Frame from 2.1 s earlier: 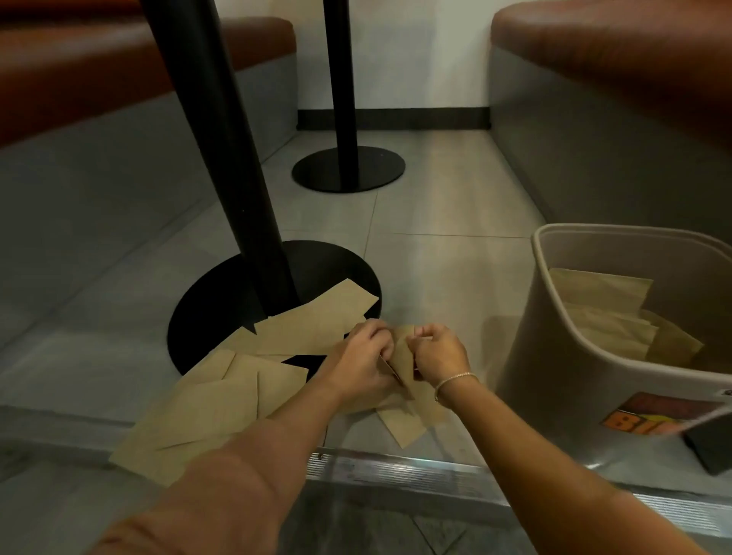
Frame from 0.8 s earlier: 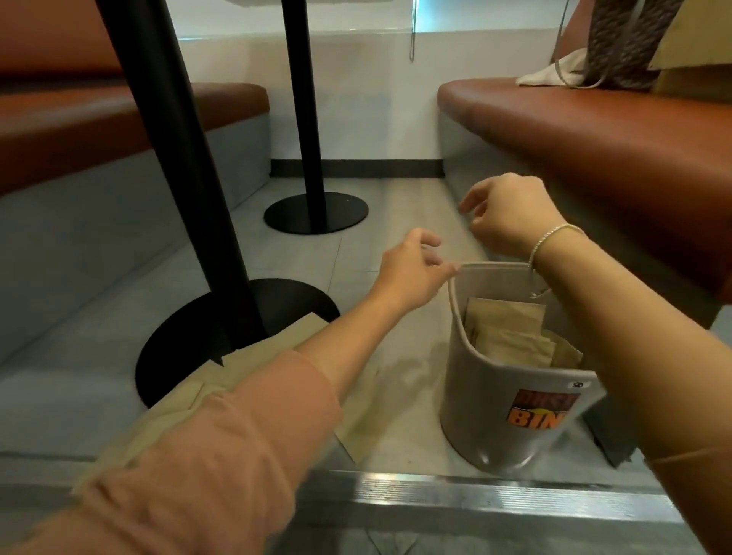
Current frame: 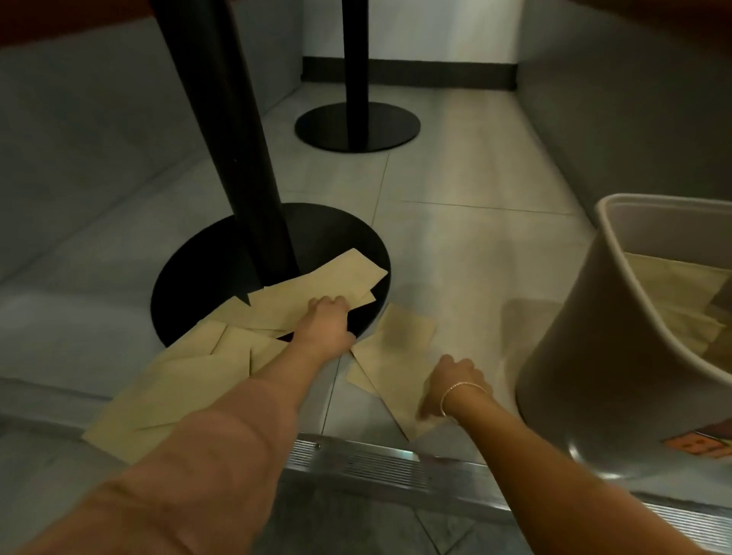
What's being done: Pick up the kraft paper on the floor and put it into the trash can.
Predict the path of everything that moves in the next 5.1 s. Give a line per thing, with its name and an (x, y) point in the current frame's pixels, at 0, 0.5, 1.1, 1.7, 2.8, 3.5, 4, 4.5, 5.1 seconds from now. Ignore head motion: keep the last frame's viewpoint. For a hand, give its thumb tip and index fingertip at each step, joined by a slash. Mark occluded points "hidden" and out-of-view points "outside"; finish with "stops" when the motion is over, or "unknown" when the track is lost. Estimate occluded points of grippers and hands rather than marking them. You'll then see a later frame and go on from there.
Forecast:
small kraft paper bag: (400, 383) (412, 386) (407, 273) outside hidden hidden hidden hidden hidden
small kraft paper bag: (398, 341) (402, 344) (411, 369) (459, 184) outside hidden hidden hidden hidden
small kraft paper bag: (197, 394) (197, 394) (197, 394) (197, 394) (197, 394) (197, 394) (204, 388) (317, 354) (380, 335)
kraft paper bag: (160, 400) (160, 400) (160, 400) (160, 400) (160, 400) (160, 400) (160, 400) (160, 400) (145, 383)
left hand: (351, 331)/(343, 307) (370, 379)/(349, 342) (387, 396)/(352, 377) (456, 127)/(468, 111) outside (225, 384)/(232, 330) (228, 372)/(240, 341) (295, 362)/(304, 314) (282, 335)/(296, 329)
right hand: (416, 412)/(444, 368) (421, 417)/(440, 407) (449, 278)/(439, 268) outside outside (377, 349)/(370, 336) (348, 383)/(342, 357) (369, 316)/(361, 315) (423, 286)/(408, 293)

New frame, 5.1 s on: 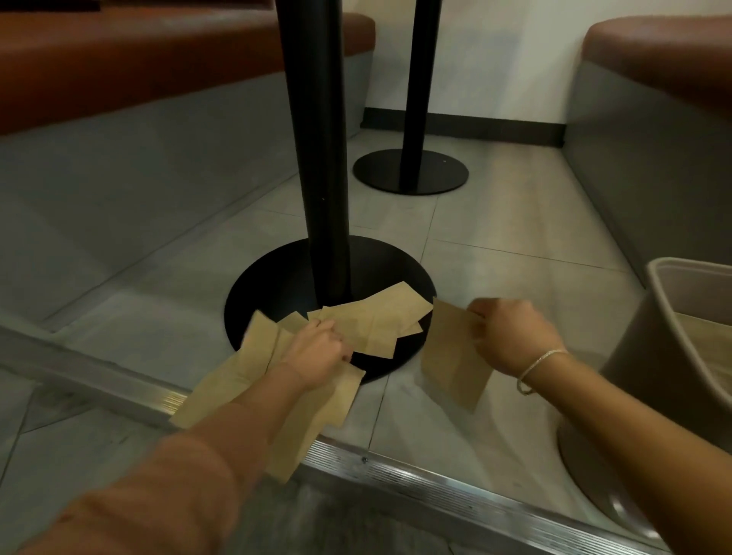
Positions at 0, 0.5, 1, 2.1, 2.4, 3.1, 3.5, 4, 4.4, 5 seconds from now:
small kraft paper bag: (457, 355) (701, 210) outside hidden hidden hidden hidden hidden hidden hidden
kraft paper bag: (240, 375) (436, 291) (433, 291) (726, 120) outside outside outside hidden hidden hidden
kraft paper bag: (320, 400) (459, 315) (473, 305) outside outside hidden hidden hidden hidden hidden
small kraft paper bag: (364, 330) (364, 330) (364, 330) (364, 330) (364, 330) (364, 330) (364, 330) (364, 330) (383, 331) (407, 335)
kraft paper bag: hidden (287, 417) (287, 417) (287, 417) (287, 417) (287, 417) (287, 417) (287, 417) (287, 417) (269, 442)
left hand: (344, 351)/(354, 347) (419, 263)/(414, 255) (408, 232)/(412, 224) (587, 72)/(598, 47) outside (601, 259)/(591, 241) (367, 329)/(366, 323) (401, 363)/(380, 339) (400, 323)/(410, 312) (320, 440)/(324, 373)
right hand: (484, 320)/(469, 325) (709, 177)/(677, 167) outside outside outside (675, 228)/(655, 236) (484, 299)/(480, 295) (451, 358)/(448, 357) (446, 356)/(450, 315) (439, 313)/(436, 320)

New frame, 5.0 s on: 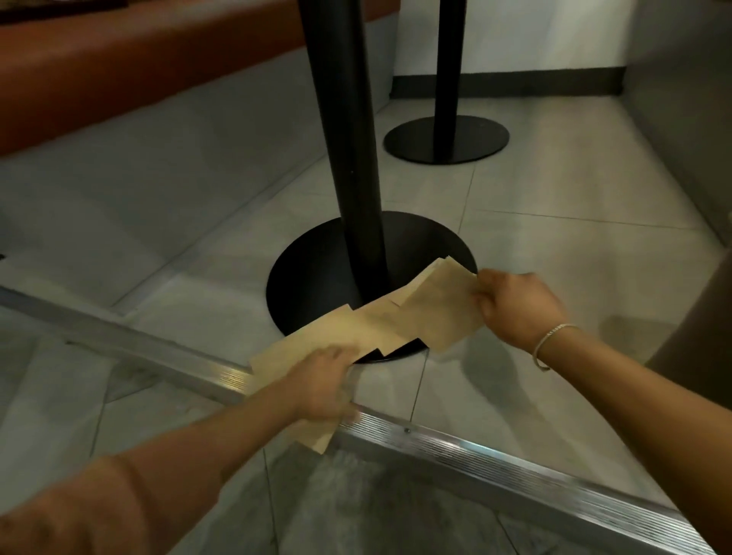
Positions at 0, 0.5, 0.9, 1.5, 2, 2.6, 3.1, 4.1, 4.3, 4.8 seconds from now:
small kraft paper bag: (444, 307) (470, 274) outside hidden hidden hidden hidden hidden hidden hidden
kraft paper bag: (311, 412) (294, 380) (576, 110) outside hidden hidden hidden hidden hidden hidden
small kraft paper bag: (377, 328) (377, 328) (377, 328) (377, 328) (377, 328) (391, 318) (458, 254) (500, 272) (534, 221) outside
long kraft paper bag: (307, 349) (307, 349) (307, 349) (307, 349) (307, 349) (307, 349) (307, 349) (306, 369) (300, 355) outside
left hand: (361, 412)/(361, 348) (330, 373)/(334, 371) (543, 61)/(541, 54) outside (431, 304)/(419, 308) (449, 334)/(441, 308) (415, 237)/(415, 238) (316, 370)/(282, 335) (306, 334)/(296, 322) outside
right hand: (477, 283)/(474, 290) (518, 253)/(517, 263) outside outside (565, 254)/(563, 245) (515, 335)/(509, 329) (498, 312)/(519, 265) (545, 251)/(527, 258) (589, 199)/(579, 207) outside

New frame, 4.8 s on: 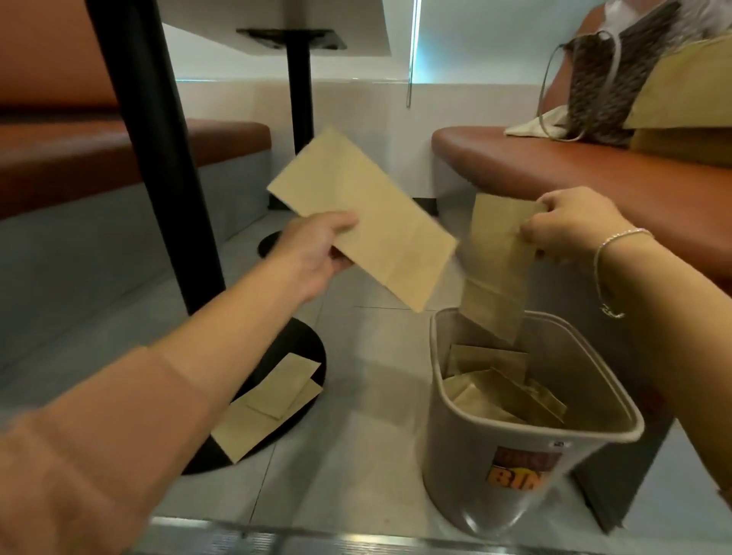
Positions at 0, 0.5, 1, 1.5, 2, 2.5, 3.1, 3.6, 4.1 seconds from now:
small kraft paper bag: (500, 266) (529, 382) (529, 382) hidden hidden hidden hidden hidden hidden
long kraft paper bag: (366, 220) (478, 364) (478, 364) (478, 364) (478, 364) (478, 364) (478, 364) hidden hidden
small kraft paper bag: (281, 385) (281, 385) (281, 385) (281, 385) (282, 388) (320, 329) (351, 278) (456, 319) (468, 384)
kraft paper bag: (252, 423) (252, 423) (252, 423) (252, 423) (248, 414) (269, 389) (286, 354) (544, 276) (531, 325)
left hand: (360, 219)/(358, 206) (460, 313)/(451, 305) (245, 392)/(241, 378) (292, 432)/(286, 402) (275, 423)/(279, 417) (274, 369)/(278, 363) (288, 334)/(296, 329) (464, 278)/(444, 311) (466, 310)/(454, 316)
right hand: (526, 227)/(520, 238) (499, 294)/(516, 296) (328, 367)/(343, 367) (328, 409)/(333, 402) (330, 415)/(335, 410) (311, 375)/(340, 322) (326, 337)/(336, 305) (551, 262)/(552, 223) (532, 306)/(534, 275)

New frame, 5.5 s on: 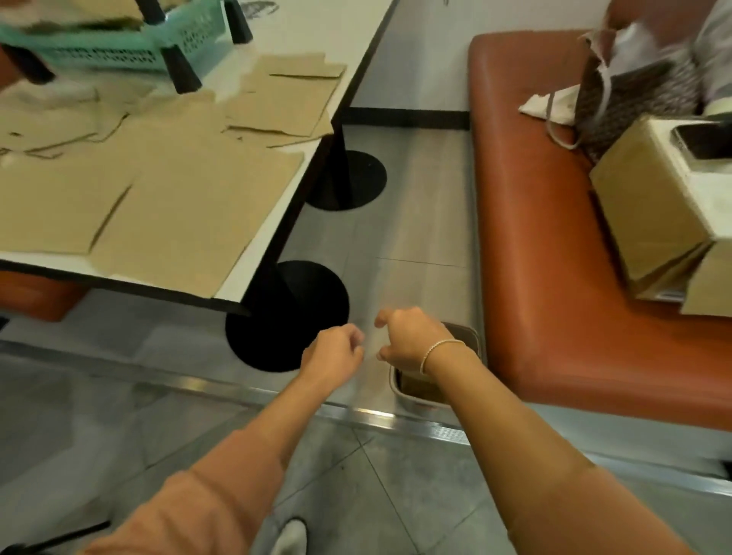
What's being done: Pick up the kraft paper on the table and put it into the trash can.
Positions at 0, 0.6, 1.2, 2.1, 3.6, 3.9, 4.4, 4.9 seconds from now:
small kraft paper bag: (280, 103) (280, 103) (280, 103) (269, 46) (457, 291) (437, 328) hidden hidden
small kraft paper bag: hidden hidden hidden (283, 44) (406, 212) (382, 253) (415, 244) (447, 318)
left hand: (361, 343)/(364, 340) (357, 258)/(367, 259) (256, 106)/(250, 75) (283, 100)/(269, 64) (381, 172)/(384, 190) (359, 216)/(360, 232) (358, 212)/(363, 222) (377, 257)/(365, 254)
right hand: (380, 343)/(377, 322) (327, 206)/(330, 182) (305, 119)/(344, 117) (280, 80)/(276, 72) (477, 267)/(456, 267) (450, 298)/(434, 294) (442, 250)/(454, 242) (471, 295)/(456, 299)

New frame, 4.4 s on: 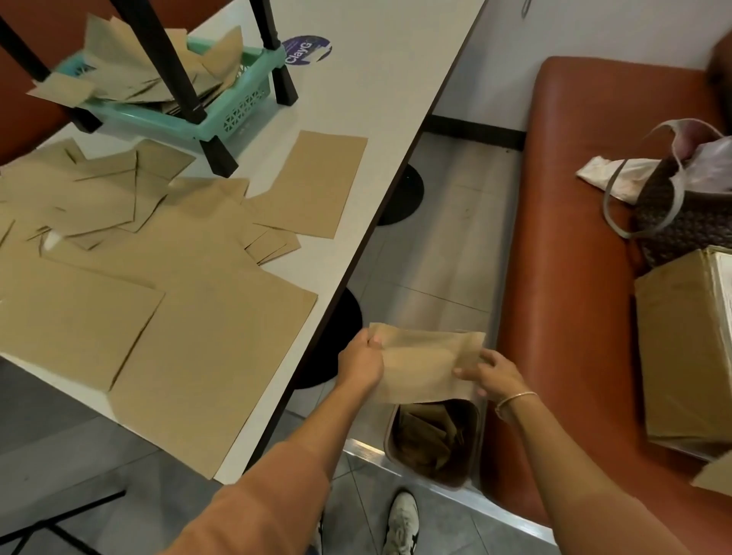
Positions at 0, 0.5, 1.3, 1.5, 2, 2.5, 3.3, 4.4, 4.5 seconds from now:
small kraft paper bag: (426, 364) (446, 429) hidden hidden hidden hidden hidden hidden hidden
flat kraft paper bag: (315, 184) (315, 184) (315, 184) (315, 184) (298, 178) (349, 175) (444, 420) hidden hidden
large kraft paper bag: (215, 366) (215, 366) (215, 366) (215, 366) (222, 362) (202, 349) (423, 304) (439, 436) (432, 436)
left hand: (374, 332)/(378, 333) (385, 375)/(375, 359) (326, 258)/(324, 238) (274, 299)/(244, 248) (268, 322)/(242, 264) (276, 259)/(270, 220) (401, 294)/(413, 293) (406, 382)/(391, 343) (407, 381)/(391, 340)
right hand: (452, 373)/(468, 354) (473, 415)/(459, 406) (380, 254)/(386, 226) (337, 214)/(355, 196) (291, 225)/(337, 229) (389, 189)/(398, 197) (468, 401)/(450, 387) (464, 429)/(450, 415) (457, 426)/(446, 419)

